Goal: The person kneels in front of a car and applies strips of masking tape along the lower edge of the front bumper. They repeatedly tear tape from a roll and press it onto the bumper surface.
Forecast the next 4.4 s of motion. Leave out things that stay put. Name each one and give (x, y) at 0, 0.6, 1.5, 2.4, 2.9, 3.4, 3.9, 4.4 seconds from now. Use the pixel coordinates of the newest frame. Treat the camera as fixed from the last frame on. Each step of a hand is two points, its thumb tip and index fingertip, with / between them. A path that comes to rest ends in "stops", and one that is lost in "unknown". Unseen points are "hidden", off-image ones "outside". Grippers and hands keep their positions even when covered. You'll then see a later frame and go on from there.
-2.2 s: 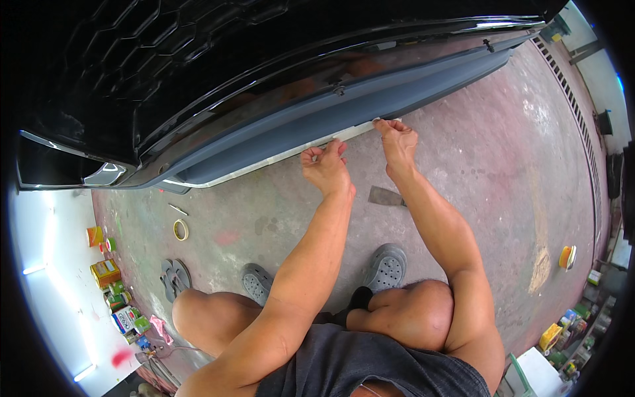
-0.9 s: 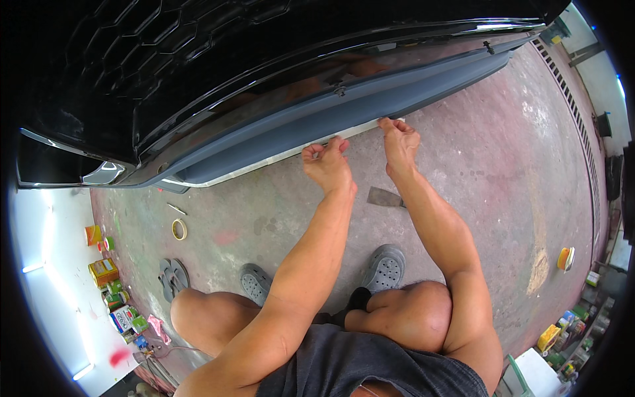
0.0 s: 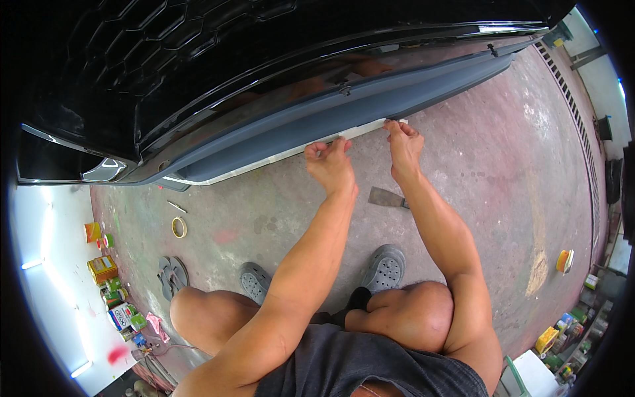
masking tape roll: (403, 123) (370, 162) (370, 174) (394, 146) (408, 126) (413, 124) (411, 121) (408, 121)
strip of masking tape: (363, 128) (359, 142) (352, 145) (365, 133) (368, 130) stops
left hand: (343, 137)/(325, 145) (347, 146)/(328, 151) (334, 146)/(315, 154) (340, 139)/(325, 143) (345, 138)/(329, 143) (352, 133)/(335, 139) (351, 133)/(334, 138) (347, 135)/(332, 142)
right hand: (387, 122)/(385, 128) (380, 136)/(372, 145) (380, 151)/(366, 156) (386, 134)/(384, 136) (388, 125)/(388, 131) (398, 123)/(395, 127) (396, 121)/(396, 126) (392, 121)/(392, 124)

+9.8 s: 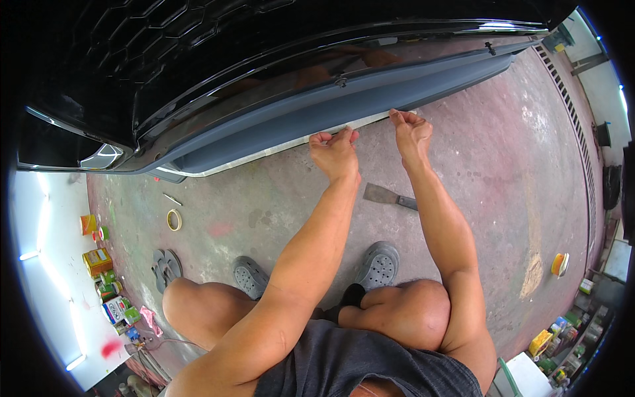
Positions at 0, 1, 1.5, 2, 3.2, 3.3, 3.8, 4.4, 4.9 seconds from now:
masking tape roll: hidden hidden hidden hidden (413, 114) (418, 116) (403, 125) (416, 122) (400, 161)
left hand: (348, 128)/(330, 134) (348, 127)/(328, 135) (346, 124)/(329, 131) (349, 125)/(329, 132) (348, 124)/(331, 131) (343, 127)/(330, 133) (357, 154)/(372, 121) (325, 150)/(349, 130) (221, 307)/(201, 284)
right hand: (393, 111)/(393, 117) (393, 114)/(393, 121) (392, 110)/(394, 117) (394, 112)/(394, 117) (393, 112)/(395, 120) (397, 111)/(400, 120) (388, 138)/(382, 114) (401, 140)/(394, 109) (424, 127)/(409, 96)

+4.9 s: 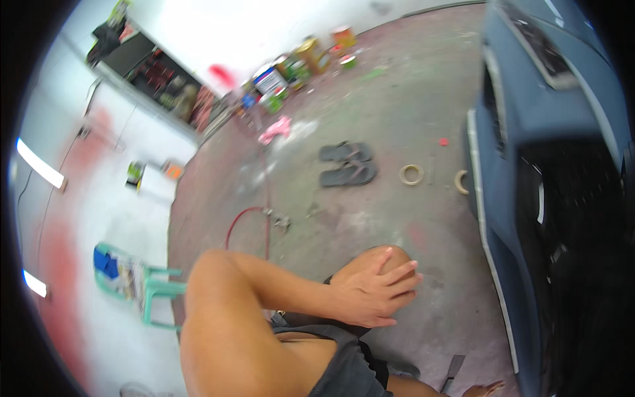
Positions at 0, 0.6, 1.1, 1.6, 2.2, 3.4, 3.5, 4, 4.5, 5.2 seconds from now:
masking tape roll: (491, 387) outside (201, 257) (196, 245) (210, 195) (209, 211) (208, 213) (208, 208) (210, 201) (210, 198)
metal spray gun: (281, 223) (281, 223) (281, 223) (281, 223) (248, 191) (230, 192) (229, 193) (228, 187) (233, 178) (228, 176)
red air hose: (266, 233) (266, 233) (266, 233) (266, 233) (226, 263) (211, 301) (210, 306) (210, 305) (206, 300) (208, 299)
left hand: (399, 318)/(413, 291) (304, 348)/(311, 337) (201, 255)/(222, 275) (195, 241)/(206, 249) (208, 193)/(216, 192) (206, 213)/(212, 218) (206, 215)/(212, 220) (208, 208)/(213, 213) (210, 201)/(215, 204) (208, 199)/(215, 202)
right hand: (505, 386)/(526, 374) outside/(465, 391) (184, 267)/(182, 257) (266, 220)/(267, 227) (237, 198)/(239, 205) (220, 195)/(219, 203) (220, 195)/(219, 202) (224, 184)/(221, 193) (230, 175)/(225, 183) (223, 172)/(222, 182)

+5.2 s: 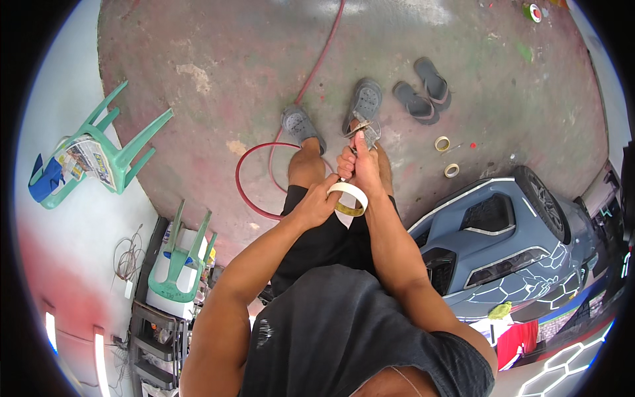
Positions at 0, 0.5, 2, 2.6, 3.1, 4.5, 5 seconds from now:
masking tape roll: (347, 198) (352, 214) (362, 207) (346, 180) (349, 184) (340, 316) (377, 348)
metal spray gun: (362, 138) (372, 151) (378, 144) (377, 135) (371, 137) (415, 249) (452, 301)
red air hose: (237, 177) (239, 177) (247, 175) (255, 176) (261, 180) (290, 271) (268, 325)
left hand: (339, 190)/(340, 183) (346, 196)/(343, 189) (353, 187)/(348, 184) (352, 180)/(357, 194) (351, 183)/(356, 196) (362, 293)/(369, 291) (368, 342)/(372, 327)
right hand: (360, 131)/(351, 144) (365, 141)/(359, 161) (372, 135)/(367, 149) (371, 133)/(363, 147) (362, 133)/(354, 146) (382, 288)/(386, 249) (432, 306)/(415, 309)

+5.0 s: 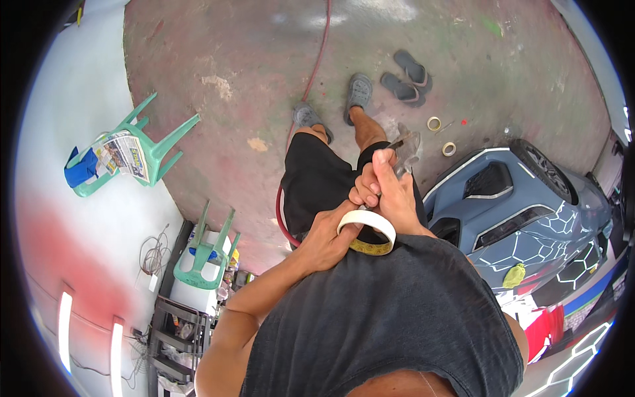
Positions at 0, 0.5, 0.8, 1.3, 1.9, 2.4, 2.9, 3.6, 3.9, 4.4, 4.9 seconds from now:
masking tape roll: (366, 232) (356, 224) (366, 230) (374, 253) (374, 265) (382, 243) (331, 196) (300, 226) (260, 128) (258, 119) (184, 52)
metal spray gun: (399, 155) (417, 139) (424, 134) (428, 176) (429, 182) (434, 151) (362, 152) (370, 192) (403, 132) (433, 95) outside
red air hose: (279, 203) (283, 209) (284, 216) (283, 225) (283, 227) (283, 214) (307, 109) (321, 119) (316, 89) (318, 27) (318, 27)
left hand: (356, 223)/(359, 212) (361, 207)/(372, 218) (371, 218)/(374, 232) (367, 240)/(369, 226) (361, 252)/(369, 223) (370, 228)/(364, 217) (334, 192)/(339, 208) (306, 218)/(328, 227) (245, 127)/(245, 127) (245, 127)/(252, 128) (180, 55)/(197, 51)
right hand: (381, 153)/(377, 169) (410, 129)/(400, 171) (415, 130)/(403, 167) (417, 161)/(406, 190) (395, 217)/(391, 162) (395, 148)/(386, 158) (364, 171)/(372, 155) (384, 212)/(395, 182) (402, 139)/(412, 130) (427, 96)/(433, 94) outside

